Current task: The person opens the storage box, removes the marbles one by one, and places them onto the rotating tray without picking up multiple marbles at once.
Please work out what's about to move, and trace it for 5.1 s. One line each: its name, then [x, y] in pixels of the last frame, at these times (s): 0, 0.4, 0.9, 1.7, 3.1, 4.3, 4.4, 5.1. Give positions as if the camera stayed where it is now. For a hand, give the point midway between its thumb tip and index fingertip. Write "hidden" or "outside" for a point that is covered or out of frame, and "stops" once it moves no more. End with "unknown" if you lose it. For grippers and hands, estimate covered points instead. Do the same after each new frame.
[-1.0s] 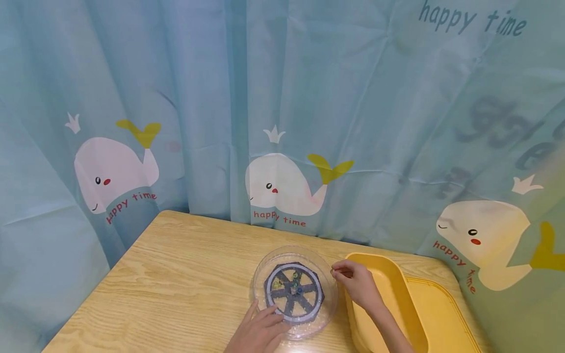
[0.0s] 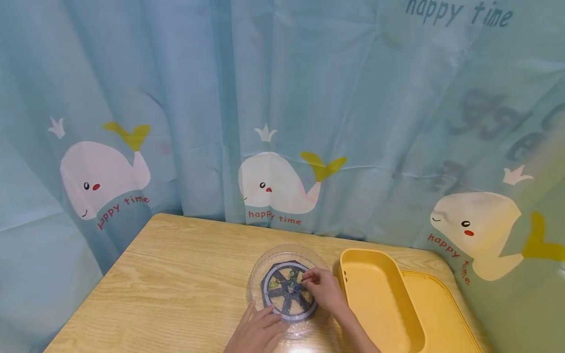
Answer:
right hand: [303, 283] [303, 282] [301, 283] [300, 284] [300, 284] [330, 267] [336, 268] [350, 285]

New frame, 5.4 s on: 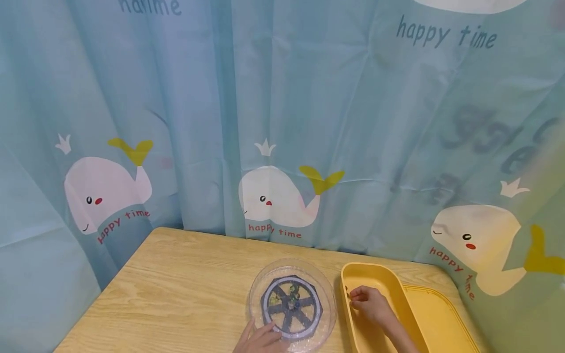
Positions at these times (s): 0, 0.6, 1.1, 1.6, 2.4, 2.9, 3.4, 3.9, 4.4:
dark red marble: [348, 294] [348, 294] [348, 293] [348, 292] [348, 293] [352, 273] [321, 272] [304, 276] [299, 281]
left hand: outside outside outside outside [287, 350] stops
right hand: [350, 303] [349, 302] [350, 299] [347, 297] [349, 300] [352, 278] [321, 276] [304, 279] [299, 285]

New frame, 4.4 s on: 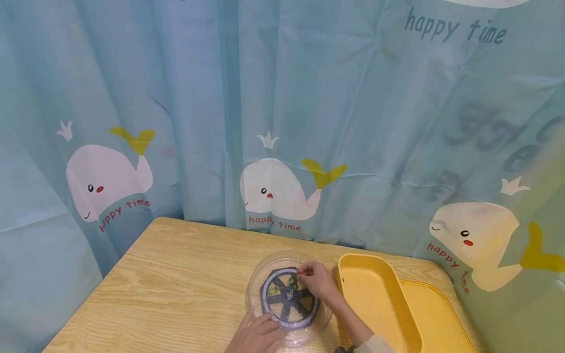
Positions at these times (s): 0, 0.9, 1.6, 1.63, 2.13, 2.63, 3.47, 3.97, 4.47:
right hand: [298, 277] [295, 281] [295, 279] [295, 278] [316, 262] [341, 267] [342, 284] unknown

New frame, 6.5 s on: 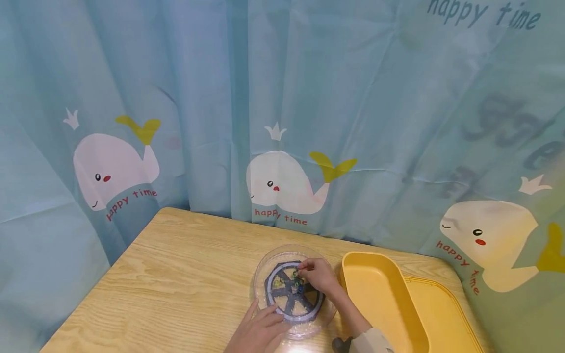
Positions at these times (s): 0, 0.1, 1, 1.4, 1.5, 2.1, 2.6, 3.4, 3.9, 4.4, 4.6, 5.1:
dark red marble: hidden hidden hidden hidden hidden hidden hidden hidden [364, 338] [364, 338] [364, 337] [362, 313]
right hand: [298, 273] [298, 272] [297, 273] [298, 273] [299, 272] [317, 269] [355, 290] [366, 342] [371, 349] [369, 349] [367, 346] [365, 320]

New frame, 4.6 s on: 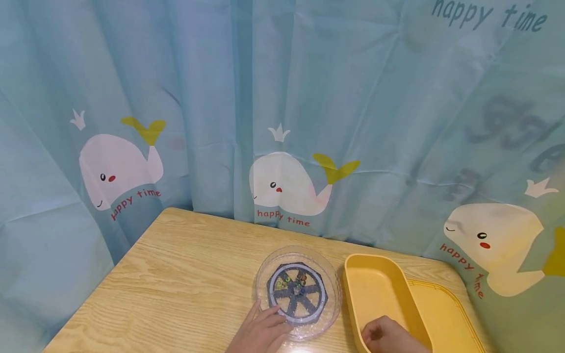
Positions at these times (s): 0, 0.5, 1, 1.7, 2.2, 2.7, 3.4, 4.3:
dark red marble: [366, 339] [365, 315] [351, 296] [316, 274] [307, 272] [302, 272] stops
right hand: [369, 349] [368, 322] [351, 300] [316, 278] [307, 274] [302, 273] stops

